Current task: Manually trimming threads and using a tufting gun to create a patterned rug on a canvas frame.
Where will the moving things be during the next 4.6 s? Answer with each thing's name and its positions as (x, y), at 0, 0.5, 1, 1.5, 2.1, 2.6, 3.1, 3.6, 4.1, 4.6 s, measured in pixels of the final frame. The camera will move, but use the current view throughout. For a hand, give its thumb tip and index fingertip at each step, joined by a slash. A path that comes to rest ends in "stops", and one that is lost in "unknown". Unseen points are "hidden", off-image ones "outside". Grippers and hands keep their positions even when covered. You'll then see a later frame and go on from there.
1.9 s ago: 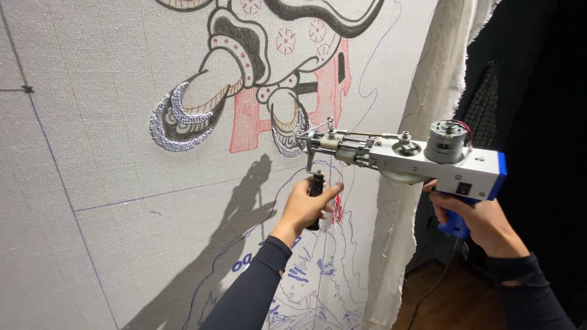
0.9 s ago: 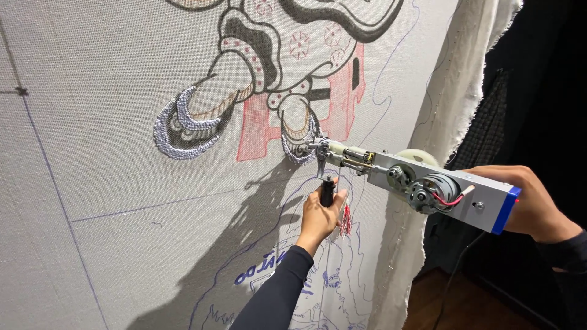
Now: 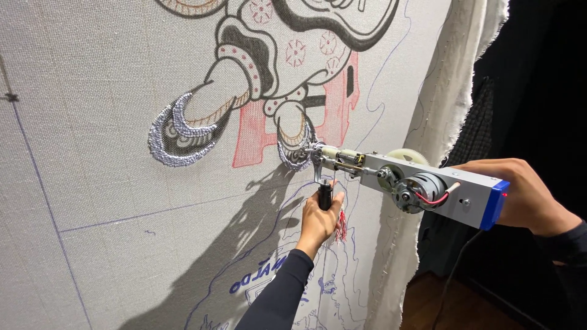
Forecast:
white and blue tufting gun: (406, 182) (384, 176) (394, 178) (398, 180) (397, 178) (397, 175) (395, 172) (393, 170) (386, 168) (383, 169)
left hand: (342, 194)/(335, 182) (334, 190)/(327, 177) (331, 189)/(325, 177) (333, 189)/(325, 177) (334, 191)/(324, 186) (334, 189)/(327, 185) (333, 189)/(323, 197) (332, 189)/(322, 180) (327, 189)/(317, 194) (325, 190)/(314, 180)
right hand: (454, 204)/(447, 172) (443, 195)/(422, 155) (448, 188)/(429, 158) (458, 195)/(435, 161) (456, 195)/(434, 163) (454, 195)/(434, 162) (451, 194)/(431, 161) (444, 190)/(431, 159) (442, 191)/(432, 162) (436, 196)/(424, 168)

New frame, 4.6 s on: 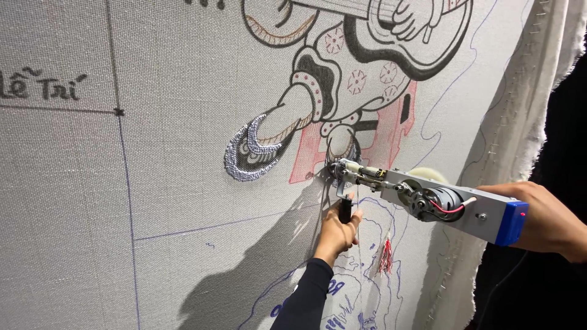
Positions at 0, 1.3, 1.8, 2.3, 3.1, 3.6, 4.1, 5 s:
left hand: (360, 212)/(348, 201) (353, 214)/(345, 212) (348, 214)/(341, 207) (343, 216)/(334, 222) (342, 216)/(332, 218) stops
right hand: (484, 230)/(470, 198) (462, 248)/(460, 232) (456, 249)/(455, 230) (451, 252)/(450, 230) (450, 253)/(448, 227) (450, 255)/(451, 225) (450, 256)/(450, 223) (446, 258)/(446, 238)

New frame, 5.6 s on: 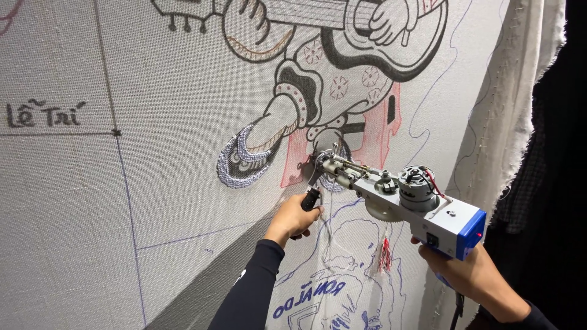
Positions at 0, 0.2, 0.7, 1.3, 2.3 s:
white and blue tufting gun: (402, 198) (403, 199) (405, 202) (411, 208) (455, 235)
left hand: (322, 210)/(315, 211) (322, 209)/(315, 210) (322, 209)/(314, 209) (332, 211)/(321, 200) (378, 233)/(380, 227)
right hand: (418, 250)/(417, 242) (415, 248)/(415, 241) (411, 252)/(414, 251) (418, 259)/(414, 249) (465, 304)/(471, 291)

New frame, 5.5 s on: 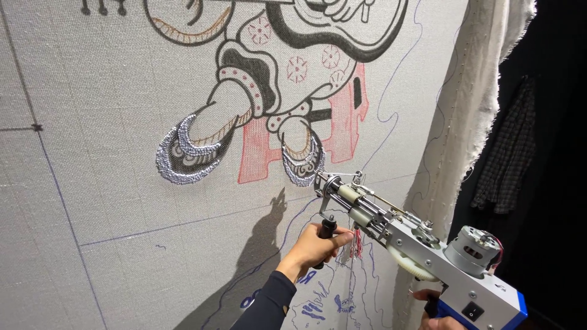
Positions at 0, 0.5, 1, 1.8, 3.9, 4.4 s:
white and blue tufting gun: (428, 252) (425, 254) (430, 244) (435, 225) (436, 211) (441, 211)
left hand: (350, 237)/(351, 237) (349, 238)/(350, 236) (351, 235)/(350, 237) (360, 221)/(358, 226) (364, 215)/(367, 211) (367, 214)/(370, 211)

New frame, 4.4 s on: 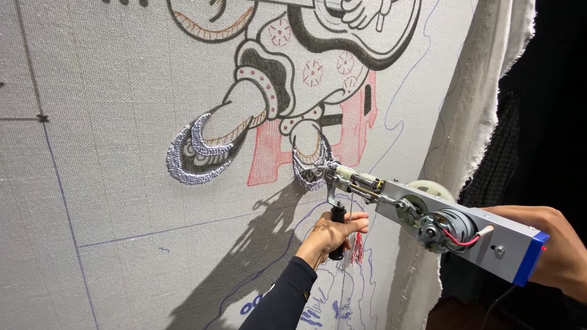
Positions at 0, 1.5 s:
white and blue tufting gun: (434, 218) (394, 196)
left hand: (364, 221)/(366, 218) (343, 202)/(343, 199)
right hand: (483, 250)/(475, 213) (450, 225)/(441, 184)

